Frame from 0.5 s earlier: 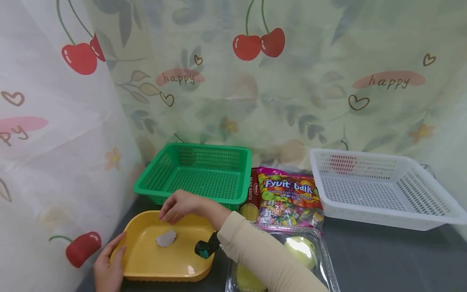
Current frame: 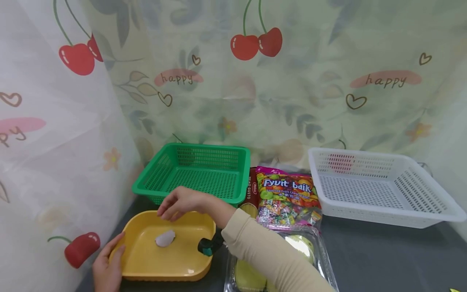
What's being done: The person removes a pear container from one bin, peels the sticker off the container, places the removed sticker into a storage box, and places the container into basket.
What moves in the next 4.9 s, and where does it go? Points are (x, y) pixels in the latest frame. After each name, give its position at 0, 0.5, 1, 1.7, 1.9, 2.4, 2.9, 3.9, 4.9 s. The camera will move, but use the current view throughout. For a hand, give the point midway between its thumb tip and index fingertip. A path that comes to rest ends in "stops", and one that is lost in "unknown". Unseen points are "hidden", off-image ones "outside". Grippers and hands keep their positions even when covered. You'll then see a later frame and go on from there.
left hand: (126, 234) (126, 233) (122, 233) (129, 228) (137, 228) (157, 231) (176, 234) (211, 249) (229, 259)
right hand: (164, 214) (166, 220) (180, 223) (207, 244) (219, 244) (256, 241) (293, 246) (340, 242) (333, 256)

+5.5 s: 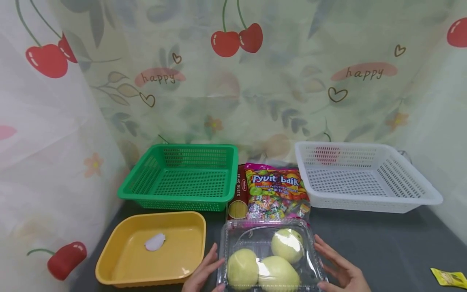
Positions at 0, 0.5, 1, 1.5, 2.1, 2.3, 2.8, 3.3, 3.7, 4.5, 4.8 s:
clear plastic container of pears: (270, 259) (270, 258) (270, 258) (269, 257) (264, 257) (263, 257) (261, 255) (261, 256) (258, 250) (247, 225) (238, 214)
left hand: (228, 266) (231, 266) (232, 266) (231, 269) (232, 270) (231, 271) (227, 267) (226, 267) (223, 259) (210, 239) (201, 224)
right hand: (314, 254) (308, 262) (305, 266) (302, 266) (297, 265) (297, 263) (297, 259) (299, 260) (299, 254) (291, 233) (280, 221)

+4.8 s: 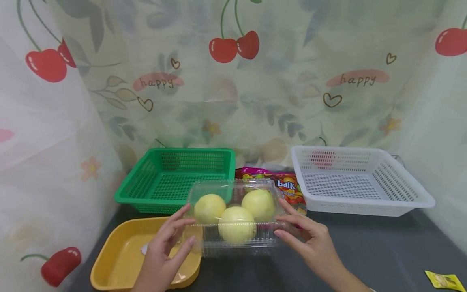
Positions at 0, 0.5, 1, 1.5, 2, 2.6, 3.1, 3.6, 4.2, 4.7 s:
clear plastic container of pears: (235, 216) (221, 197) (206, 187) (196, 179) (191, 177) (189, 176) (187, 177) (187, 181) stops
left hand: (198, 226) (183, 205) (170, 187) (164, 176) (161, 169) (163, 164) (161, 162) (165, 166) (170, 171) (169, 178)
right hand: (277, 223) (258, 204) (239, 188) (227, 177) (220, 168) (216, 162) (211, 165) (211, 168) (211, 174) (211, 179)

